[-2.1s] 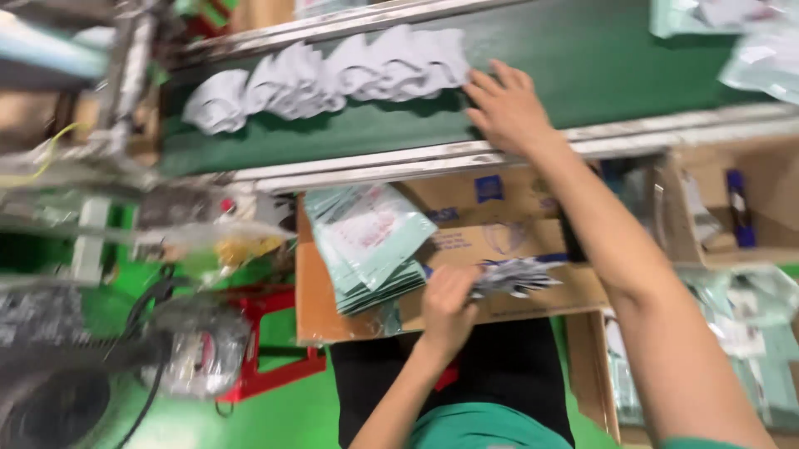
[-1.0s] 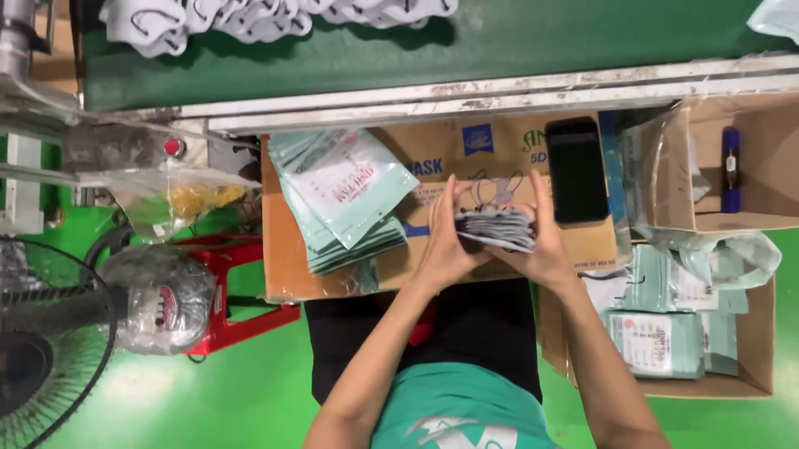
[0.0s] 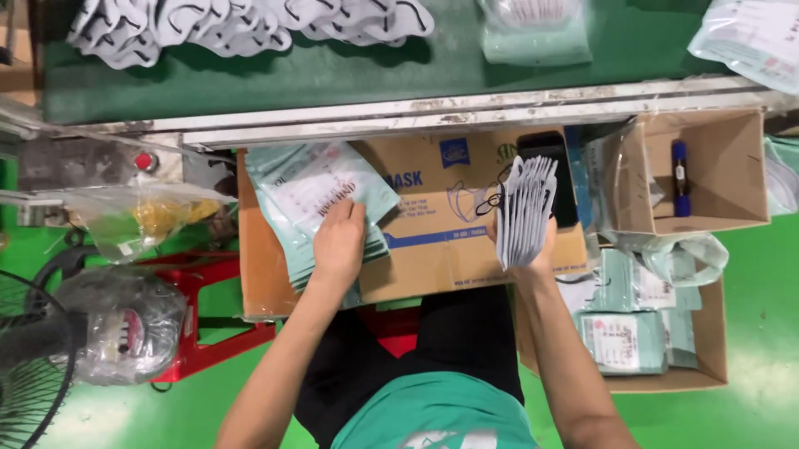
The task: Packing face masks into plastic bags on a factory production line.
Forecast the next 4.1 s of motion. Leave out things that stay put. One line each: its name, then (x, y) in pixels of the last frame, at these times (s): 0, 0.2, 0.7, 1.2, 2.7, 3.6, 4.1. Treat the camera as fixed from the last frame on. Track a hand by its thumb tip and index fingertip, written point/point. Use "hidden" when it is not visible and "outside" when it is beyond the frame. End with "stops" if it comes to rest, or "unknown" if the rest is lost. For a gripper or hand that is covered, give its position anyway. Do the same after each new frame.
stack of grey face masks: (526, 210) (489, 214) (451, 217) (488, 195) (420, 219) (415, 216) (440, 265)
mint green plastic mask bag: (331, 190) (326, 191) (322, 188) (327, 193) (401, 180) (417, 215) (440, 259)
left hand: (357, 228)/(360, 216) (353, 229)/(356, 216) (355, 217)/(354, 209) (353, 243)/(356, 234) (393, 246)/(371, 230) (443, 276)/(441, 249) (384, 242)/(383, 234)
right hand: (524, 206)/(517, 198) (506, 209)/(502, 189) (474, 218)/(472, 199) (510, 193)/(500, 170) (439, 217)/(444, 199) (456, 241)/(459, 213) (494, 208)/(492, 207)

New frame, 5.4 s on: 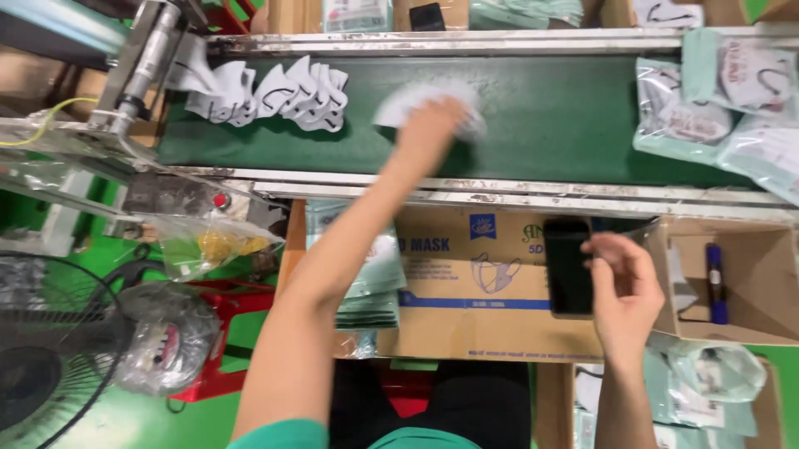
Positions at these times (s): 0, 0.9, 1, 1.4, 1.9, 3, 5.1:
stack of grey face masks: (427, 110) (488, 273) (480, 273) (404, 281) (445, 255) (401, 273) (432, 335)
mint green plastic mask bag: (372, 256) (372, 256) (372, 256) (341, 232) (355, 241) (388, 232) (432, 318)
left hand: (446, 126)/(454, 114) (468, 292)/(458, 241) (451, 296)/(440, 257) (362, 271)/(364, 265) (369, 282)/(370, 282) (382, 288)/(364, 273) (406, 319)/(408, 306)
right hand: (598, 252)/(603, 231) (503, 278)/(517, 249) (517, 270)/(518, 258) (436, 264)/(430, 256) (482, 242)/(468, 238) (450, 265)/(455, 252) (492, 290)/(486, 271)

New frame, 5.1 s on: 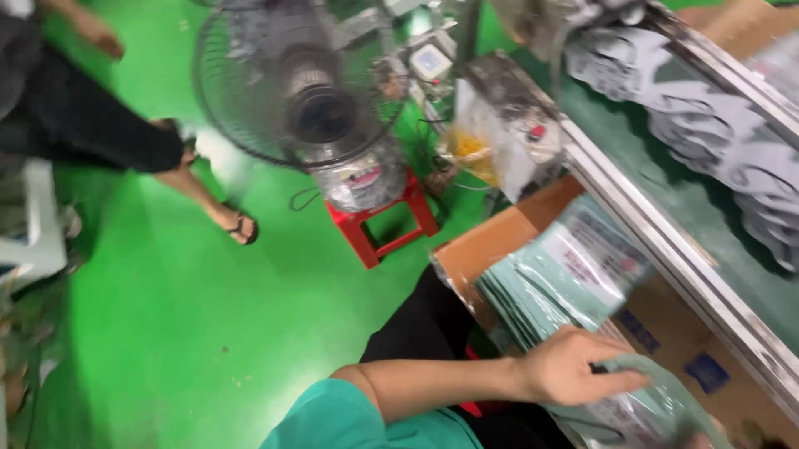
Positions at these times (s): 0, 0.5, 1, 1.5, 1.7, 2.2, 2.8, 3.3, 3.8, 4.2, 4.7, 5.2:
stack of grey face masks: (630, 418) (694, 437) hidden hidden hidden hidden hidden hidden hidden hidden hidden hidden
mint green plastic mask bag: (643, 405) (709, 438) hidden hidden hidden hidden hidden hidden hidden hidden hidden hidden
stack of grey face masks: (764, 206) (764, 206) outside outside (639, 418) (646, 428) (634, 415) (675, 430) outside outside (594, 358) (618, 344)
mint green plastic mask bag: (587, 256) (587, 256) (587, 256) (587, 256) (587, 256) (587, 256) (587, 256) (587, 256) (593, 268) (604, 269) (627, 282) (647, 302)
left hand: (634, 385)/(636, 375) (704, 415)/(729, 381) outside outside/(756, 406) (617, 437)/(675, 362) (621, 408)/(644, 385) (627, 424)/(679, 359) (610, 352)/(639, 341) (560, 300)/(570, 300) (588, 314)/(586, 312) (616, 327)/(638, 324) (613, 315)/(612, 271)
right hand: (657, 425)/(669, 406) outside outside outside (624, 426)/(741, 426) outside (610, 416)/(738, 428) outside/(722, 434) outside (709, 431)/(681, 420) (629, 366)/(633, 355) (663, 367)/(688, 366)

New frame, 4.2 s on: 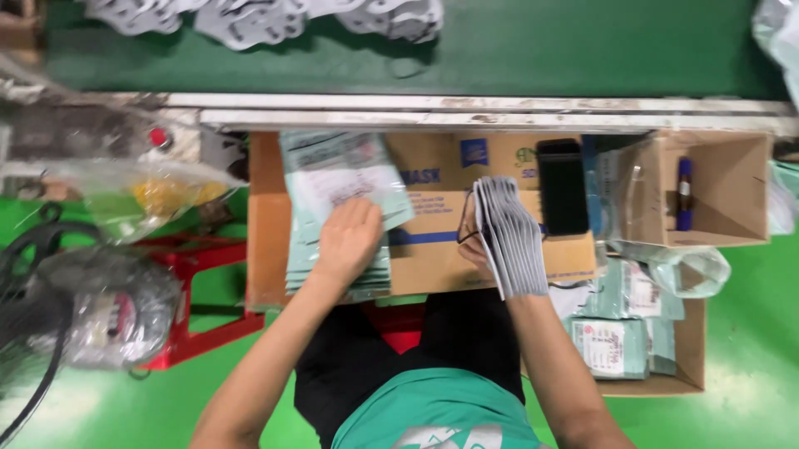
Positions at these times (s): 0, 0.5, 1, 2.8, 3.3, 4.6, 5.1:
stack of grey face masks: (509, 237) (411, 236) (412, 226) (553, 310) (573, 236) (611, 43) (611, 43)
mint green plastic mask bag: (347, 181) (335, 195) (380, 188) (556, 297) (590, 219) (618, 52) (618, 52)
stack of grey face masks: hidden hidden outside outside outside (469, 218) (502, 206)
left hand: (377, 222)/(372, 224) (386, 222)/(391, 207) (375, 217)/(340, 189) unknown
right hand: (502, 206)/(484, 220) (433, 220)/(429, 209) (442, 203)/(451, 183) (481, 251)/(476, 240) (558, 222)/(555, 212) (451, 254)/(503, 181) (503, 216)/(507, 191)

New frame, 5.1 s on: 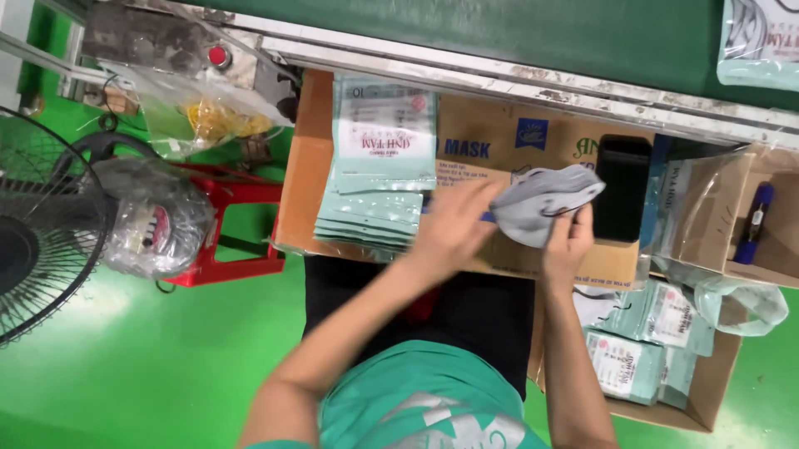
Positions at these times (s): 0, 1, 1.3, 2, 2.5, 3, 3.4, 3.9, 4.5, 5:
stack of grey face masks: (544, 203) (454, 204) (460, 210) (422, 187) (498, 249) (521, 280) (511, 270) (545, 244) outside outside
mint green plastic mask bag: (385, 135) (402, 157) (420, 167) (408, 160) (487, 243) (509, 261) (506, 253) (548, 228) outside outside
stack of grey face masks: hidden hidden hidden outside outside outside outside outside outside (545, 205)
left hand: (484, 228)/(485, 181) (429, 194)/(437, 182) (438, 199)/(434, 194) (433, 214)/(430, 200) (480, 247)/(486, 205) (440, 226)/(437, 221) (470, 233)/(467, 229) (519, 213)/(519, 201) outside (529, 244)/(528, 147)
right hand: (557, 211)/(563, 186) (474, 194)/(478, 171) (463, 200)/(476, 187) (468, 219)/(460, 208) (493, 254)/(502, 231) (545, 206)/(542, 205) (510, 228)/(509, 225) (539, 216)/(541, 210) (630, 182)/(645, 156) (541, 232)/(562, 176)

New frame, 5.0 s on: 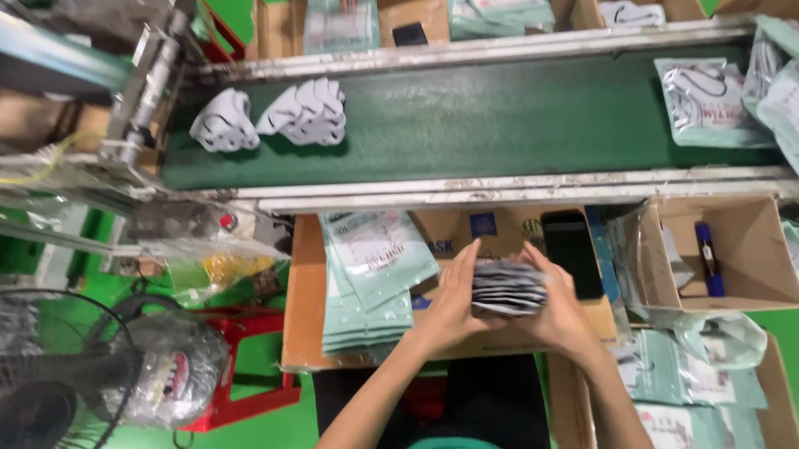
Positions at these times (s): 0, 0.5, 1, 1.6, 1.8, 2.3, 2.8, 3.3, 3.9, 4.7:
stack of grey face masks: (508, 287) (492, 299) (498, 280) (430, 285) (431, 305) (415, 308) (369, 272) (426, 336) (447, 361) (441, 346)
mint green plastic mask bag: (381, 253) (381, 253) (346, 261) (360, 287) (386, 296) (447, 257) (435, 271) (554, 320) (562, 336) (554, 315)
left hand: (505, 324)/(481, 241) (496, 323)/(450, 259) (396, 293)/(396, 289) (403, 292)/(405, 275) (400, 287)/(400, 278) (383, 308)/(366, 287) (401, 317)/(401, 307) (425, 323)/(425, 293) (395, 325)/(397, 321) (436, 332)/(433, 327)
right hand: (520, 313)/(522, 260) (482, 318)/(513, 256) (520, 279)/(515, 266) (443, 277)/(446, 260) (440, 287)/(445, 276) (438, 298)/(451, 281) (418, 311)/(411, 299) (435, 343)/(439, 324) (475, 308)/(476, 308) (471, 339)/(471, 328)

